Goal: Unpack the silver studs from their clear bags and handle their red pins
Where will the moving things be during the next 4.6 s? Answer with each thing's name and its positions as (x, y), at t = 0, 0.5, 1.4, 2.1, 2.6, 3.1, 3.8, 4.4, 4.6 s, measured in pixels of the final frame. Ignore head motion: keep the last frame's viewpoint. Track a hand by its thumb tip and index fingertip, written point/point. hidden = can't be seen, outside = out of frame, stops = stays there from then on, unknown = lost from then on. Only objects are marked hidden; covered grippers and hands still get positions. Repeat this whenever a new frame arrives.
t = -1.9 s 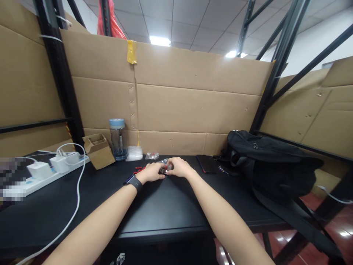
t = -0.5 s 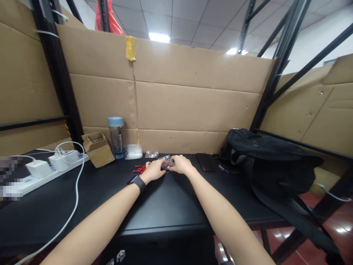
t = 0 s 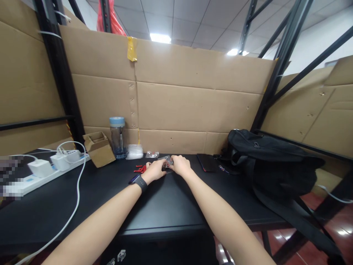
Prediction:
clear bag of silver studs: (168, 163) (165, 166) (165, 162) (165, 166) (166, 163) (164, 167) (163, 155) stops
left hand: (165, 173)/(168, 165) (163, 175)/(164, 162) (160, 161)/(160, 163) (158, 170)/(163, 166) (163, 160)/(163, 161) (159, 164)/(161, 161) (144, 156)/(145, 157) (139, 167)/(140, 166) (140, 163)/(139, 165)
right hand: (170, 167)/(172, 161) (167, 164)/(169, 159) (171, 162)/(171, 163) (170, 169)/(165, 166) (172, 163)/(169, 163) (168, 167)/(166, 162) (168, 158)/(164, 157) (181, 169)/(178, 162) (182, 167)/(180, 161)

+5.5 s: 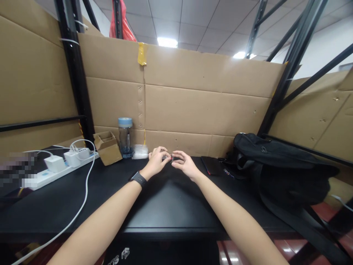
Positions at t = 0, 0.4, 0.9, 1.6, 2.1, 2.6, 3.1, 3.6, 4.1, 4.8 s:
round silver stud: (174, 158) (173, 158) (174, 158) (173, 158) (171, 159) (176, 168) (179, 176) stops
round silver stud: hidden hidden hidden hidden hidden hidden (185, 166) (185, 166) (187, 165) (176, 157)
red pin: (170, 158) (170, 159) (171, 158) (170, 158) (173, 159) (178, 164) (180, 173) stops
red pin: hidden hidden hidden hidden hidden hidden hidden hidden (159, 157) (171, 158)
left hand: (170, 158)/(170, 159) (170, 160)/(170, 160) (170, 158)/(171, 159) (169, 159)/(170, 159) (170, 159)/(170, 160) (165, 154)/(166, 154) (150, 166)/(149, 167) (149, 166)/(148, 166) (160, 159)/(159, 158) (171, 157)/(171, 159)
right hand: (173, 164)/(174, 153) (172, 165)/(174, 157) (173, 164)/(175, 156) (171, 165)/(175, 157) (173, 160)/(173, 161) (178, 164)/(178, 166) (183, 168)/(181, 163) (186, 168)/(183, 164) (190, 170)/(186, 163) (173, 165)/(175, 153)

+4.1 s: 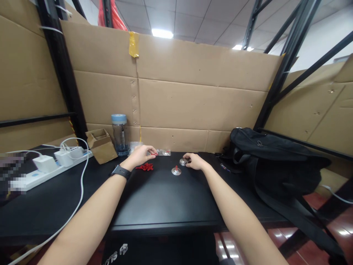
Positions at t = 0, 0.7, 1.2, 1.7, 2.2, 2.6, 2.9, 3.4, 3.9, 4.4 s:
round silver stud: (184, 161) (172, 153) (170, 154) (169, 155) (169, 155) (168, 166) (169, 177) (167, 184) stops
red pin: (156, 154) (168, 154) (166, 154) (167, 155) (169, 156) (170, 163) (171, 173) (166, 181) stops
left hand: (156, 156)/(156, 154) (167, 153)/(168, 155) (167, 154)/(168, 155) (168, 157)/(169, 158) (167, 156)/(168, 156) (158, 156)/(159, 156) (148, 169)/(149, 165) (149, 167)/(149, 167) (157, 165)/(157, 166) (136, 157)/(139, 154)
right hand: (187, 166)/(183, 159) (170, 161)/(172, 149) (168, 162)/(171, 151) (168, 163)/(170, 153) (170, 157)/(170, 158) (171, 163)/(171, 165) (171, 172)/(171, 174) (178, 163)/(176, 163) (184, 164)/(181, 161) (185, 164)/(182, 161)

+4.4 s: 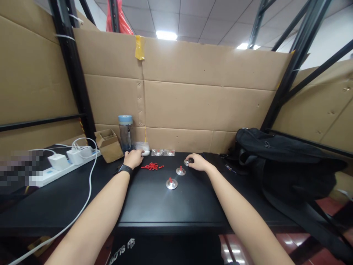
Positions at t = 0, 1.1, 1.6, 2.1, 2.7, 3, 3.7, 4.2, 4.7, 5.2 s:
small clear zip bag: (142, 149) (174, 160) (174, 160) (174, 160) hidden hidden (177, 166) (179, 169) stops
round silver stud: (181, 172) (182, 173) (184, 170) (177, 154) (176, 157) (176, 158) (186, 166) (190, 170) (188, 174) (187, 174)
round silver stud: (172, 184) (172, 185) (169, 174) (171, 154) (173, 158) (174, 158) (186, 165) (190, 168) (188, 172) (187, 173)
left hand: (142, 157)/(144, 154) (174, 185)/(176, 182) (170, 169)/(168, 173) (171, 153)/(171, 155) (173, 158)/(172, 159) (173, 159)/(172, 160) (172, 169)/(172, 171) (176, 174)/(176, 174) (178, 176)/(178, 174) (182, 178)/(179, 173)
right hand: (189, 165)/(186, 162) (184, 172)/(181, 172) (187, 168)/(186, 170) (178, 153)/(179, 154) (176, 159)/(176, 154) (175, 165)/(175, 155) (188, 173)/(184, 163) (194, 175)/(188, 167) (194, 180)/(187, 171) (189, 180)/(189, 173)

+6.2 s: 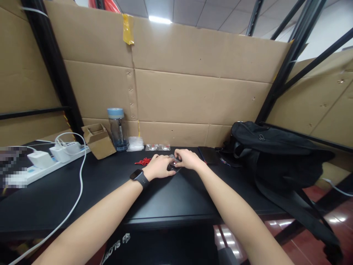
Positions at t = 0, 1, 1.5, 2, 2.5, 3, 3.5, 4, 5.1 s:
small clear zip bag: (174, 162) (171, 164) (172, 158) (171, 155) (173, 161) (173, 159) (169, 154) (174, 156) (178, 147)
left hand: (176, 173)/(174, 165) (169, 165)/(169, 160) (168, 160)/(166, 160) (166, 157)/(164, 151) (170, 163)/(170, 163) (168, 160)/(169, 161) (166, 150)/(167, 155) (171, 158)/(168, 161) (157, 152)/(158, 152)
right hand: (176, 167)/(177, 159) (173, 161)/(174, 156) (176, 161)/(177, 160) (178, 158)/(177, 150) (177, 166)/(172, 161) (177, 162)/(172, 159) (171, 155)/(170, 154) (178, 151)/(177, 153) (181, 144)/(183, 145)

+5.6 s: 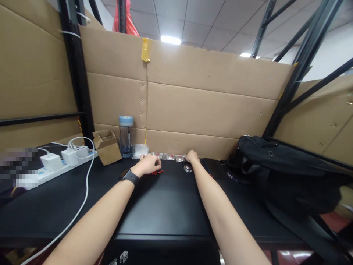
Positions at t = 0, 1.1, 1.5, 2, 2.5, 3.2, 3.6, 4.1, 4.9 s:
round silver stud: (188, 167) (188, 167) (178, 158) (175, 159) (174, 159) (175, 165) (179, 177) (179, 181) (179, 181)
red pin: hidden (169, 167) (172, 160) (172, 159) (172, 159) (175, 168) (181, 175) stops
left hand: (160, 167)/(160, 167) (168, 168)/(168, 168) (171, 160)/(172, 161) (172, 160)/(173, 161) (171, 159)/(172, 161) (167, 155)/(167, 157) (155, 167)/(155, 168) (155, 166)/(153, 167) (164, 162)/(164, 162)
right hand: (186, 158)/(189, 156) (188, 170)/(188, 165) (179, 164)/(179, 155) (174, 167)/(175, 156) (174, 166)/(176, 160) (177, 167)/(178, 170) (183, 173)/(183, 175) (189, 172)/(186, 167) (190, 172)/(187, 167)

